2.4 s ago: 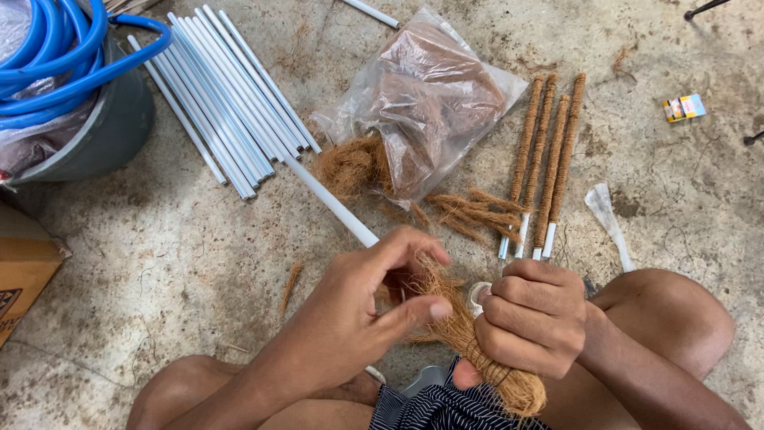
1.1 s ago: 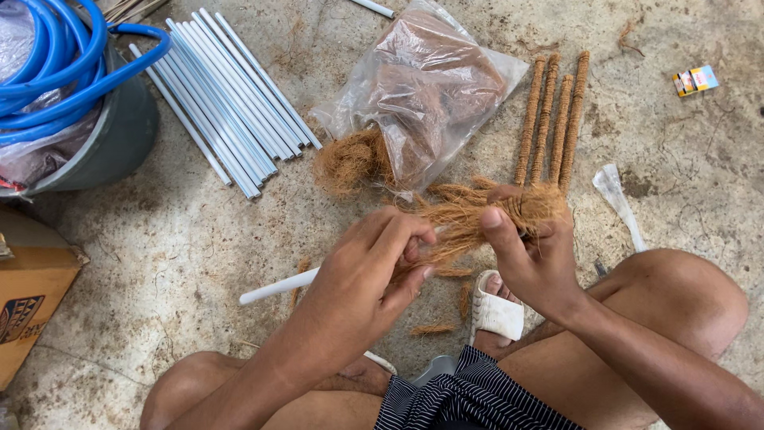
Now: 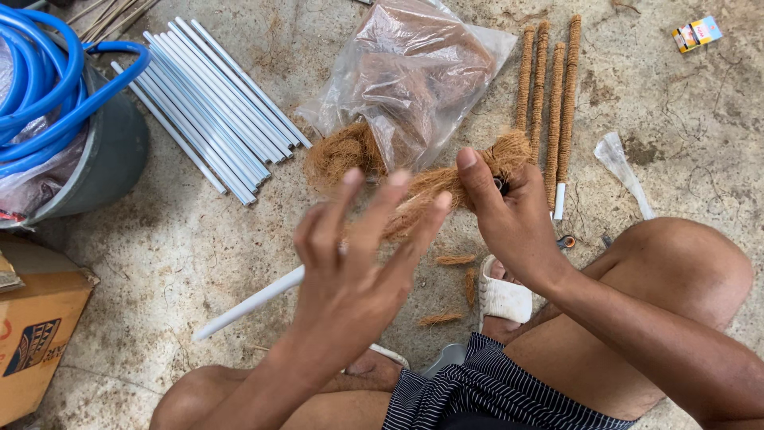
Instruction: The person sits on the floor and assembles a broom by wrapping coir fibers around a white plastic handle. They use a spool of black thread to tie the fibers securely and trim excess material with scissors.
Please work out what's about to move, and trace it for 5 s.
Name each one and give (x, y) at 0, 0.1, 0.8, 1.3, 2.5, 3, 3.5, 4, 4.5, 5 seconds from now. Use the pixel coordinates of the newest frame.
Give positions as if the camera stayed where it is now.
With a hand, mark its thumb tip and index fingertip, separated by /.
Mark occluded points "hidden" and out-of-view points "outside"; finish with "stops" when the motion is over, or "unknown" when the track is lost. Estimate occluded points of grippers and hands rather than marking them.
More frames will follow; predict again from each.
white pipe wrapped with coir: (382, 225) (382, 218) (382, 209) (384, 212) (612, 50) (631, 123) (600, 108) (588, 98) (522, 170) (494, 194)
black thread spool: (500, 185) (499, 176) (490, 180) (489, 179) hidden hidden hidden hidden (676, 164) (634, 174)
small coir tuft: hidden hidden hidden hidden (385, 206) (377, 212) (349, 250) (326, 244) (412, 234) hidden
left hand: (406, 255)/(424, 202) (427, 259)/(433, 204) (435, 264)/(430, 218) (423, 260)/(430, 210) (383, 236)/(383, 237) (387, 206)/(371, 205) (356, 242)/(345, 242) (317, 235)/(318, 226) (434, 242)/(428, 224) (515, 217)/(536, 198)
right hand: (467, 159)/(474, 213) (468, 149)/(474, 199) (458, 152)/(456, 194) (458, 152)/(459, 198) (678, 65)/(674, 115) (631, 89)/(637, 119) (630, 97)/(636, 119) (660, 98)/(660, 116) (643, 129)/(627, 174) (591, 132)/(576, 173)

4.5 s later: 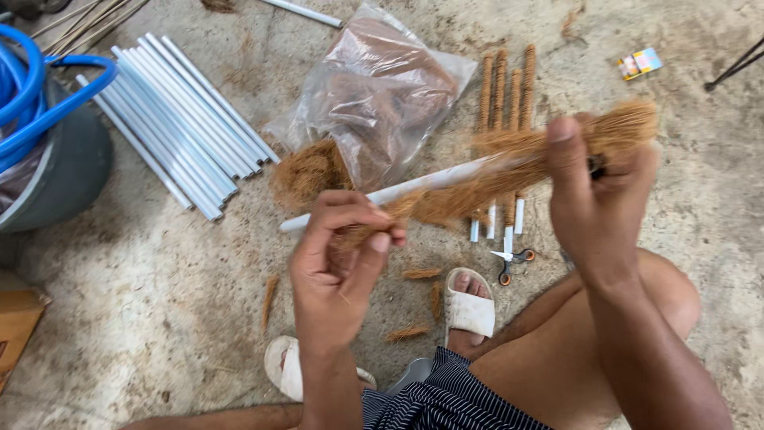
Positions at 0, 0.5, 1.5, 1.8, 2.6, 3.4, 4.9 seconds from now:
white pipe wrapped with coir: (472, 174) (444, 192) (426, 208) (422, 210) (418, 211) (408, 217) (428, 200)
black thread spool: (596, 166) (561, 173) (552, 169) (543, 172) (528, 177) hidden (545, 183)
left hand: (390, 234)/(383, 217) (461, 211)/(477, 191) (500, 205)/(497, 175) (489, 192)/(491, 174) (488, 187)/(483, 177) (473, 196)/(468, 196) (453, 228)/(446, 182)
right hand: (567, 136)/(560, 177) (522, 136)/(515, 175) (519, 136)/(497, 172) (516, 138)/(498, 180) (496, 142)/(482, 181) (511, 148)/(501, 203) (507, 150)/(494, 177)

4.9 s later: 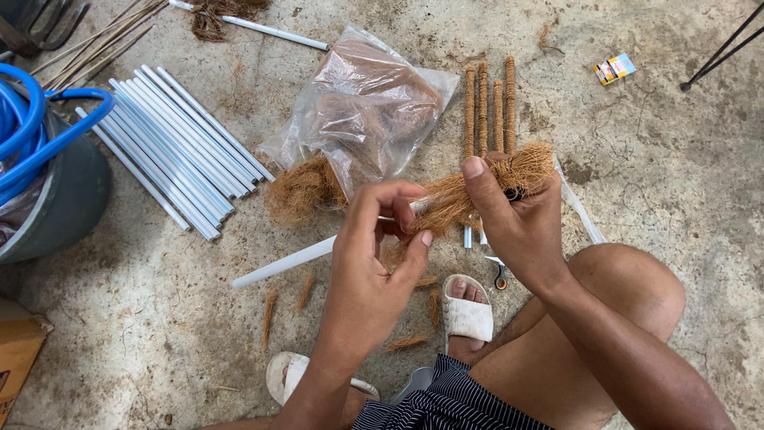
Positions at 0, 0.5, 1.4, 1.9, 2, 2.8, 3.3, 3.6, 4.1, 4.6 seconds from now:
white pipe wrapped with coir: (403, 215) (405, 207) (410, 198) (411, 202) (409, 205) stops
left hand: (429, 241)/(418, 197) (434, 229)/(433, 206) (431, 223)/(406, 207) (416, 225)/(406, 205) (425, 224)/(413, 206) (432, 221)/(412, 189) (432, 214)/(418, 192) (441, 229)/(424, 190) (433, 221)/(409, 175) (430, 214)/(394, 163)

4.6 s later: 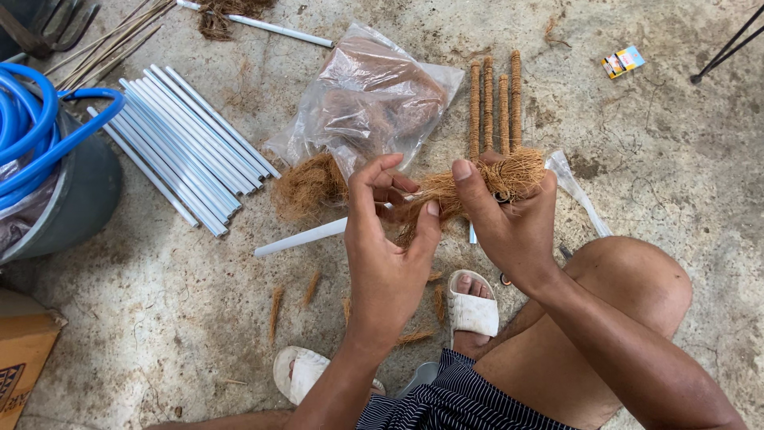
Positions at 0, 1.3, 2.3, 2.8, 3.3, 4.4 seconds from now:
white pipe wrapped with coir: (408, 205) (410, 210) (410, 212) (413, 215) (536, 136) (522, 160)
small coir tuft: (434, 276) (434, 276) (434, 276) (434, 276) (434, 276) (400, 254)
left hand: (432, 211)/(396, 160) (442, 215)/(400, 152) (445, 214)/(401, 148) (451, 229)/(403, 161) (226, 199)/(213, 182) (389, 260)/(388, 260)
right hand: (463, 164)/(459, 190) (453, 172)/(450, 200) (465, 174)/(462, 201) (482, 187)/(483, 193) (688, 211)/(643, 224) (660, 185)/(629, 183)

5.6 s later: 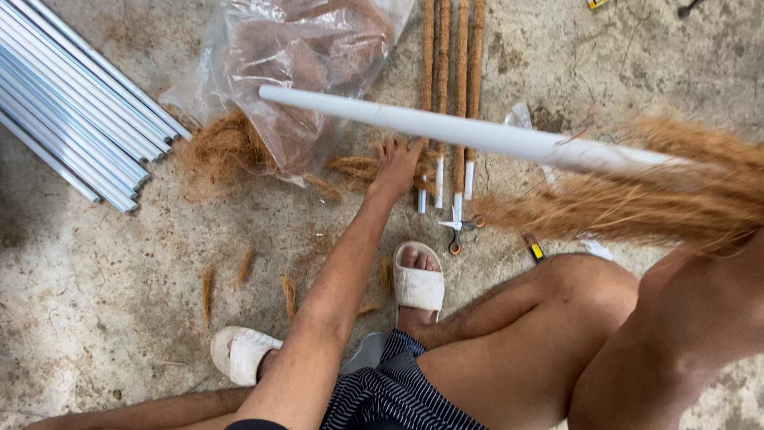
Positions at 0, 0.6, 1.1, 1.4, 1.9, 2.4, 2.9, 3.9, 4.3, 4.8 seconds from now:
white pipe wrapped with coir: (561, 153) (557, 172) (426, 299) (386, 304) (382, 291) (368, 287) (353, 266) (332, 266) (324, 265) (309, 271)
black thread spool: hidden (753, 238) hidden hidden hidden hidden hidden hidden hidden (475, 241)
small coir tuft: (400, 161) (324, 166) (237, 269) (372, 324) hidden hidden hidden hidden hidden hidden
left hand: (414, 164)/(426, 140) (322, 161)/(325, 148) (205, 285)/(227, 269) (371, 334)/(373, 304) (386, 327)/(389, 305) (432, 385)/(403, 307) (425, 300)/(412, 290) (451, 344)/(402, 223) (424, 241)/(402, 173) (389, 239)/(378, 208)
right hand: (732, 219)/(682, 210) (735, 181)/(680, 198) (495, 335)/(519, 290) (453, 322)/(491, 281) (441, 304)/(485, 266) (439, 288)/(480, 257) (493, 280)/(483, 194) (460, 214)/(455, 185) (442, 211)/(432, 207) (424, 212)/(422, 230)

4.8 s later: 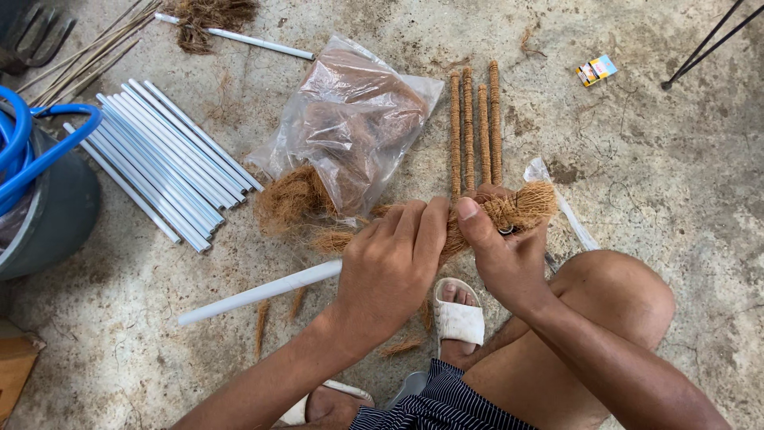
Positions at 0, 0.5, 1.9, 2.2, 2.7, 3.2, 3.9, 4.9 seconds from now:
white pipe wrapped with coir: (382, 253) (387, 229) (415, 249) (425, 271) (434, 292) (421, 295) (417, 286) (364, 273)
black thread spool: (506, 229) (516, 223) hidden hidden hidden hidden hidden (487, 252)
left hand: (444, 224)/(438, 197) (460, 274)/(442, 195) (441, 317)/(448, 278) (434, 377)/(454, 320) (428, 367)/(449, 330) (449, 321)/(434, 298) (497, 367)/(490, 255) (431, 248)/(415, 243)
right hand: (467, 207)/(464, 228) (480, 197)/(473, 200) (485, 252)/(494, 270) (494, 308)/(509, 300) (491, 340)/(512, 320) (474, 341)/(501, 320) (480, 311)/(502, 304) (455, 233)/(444, 243)

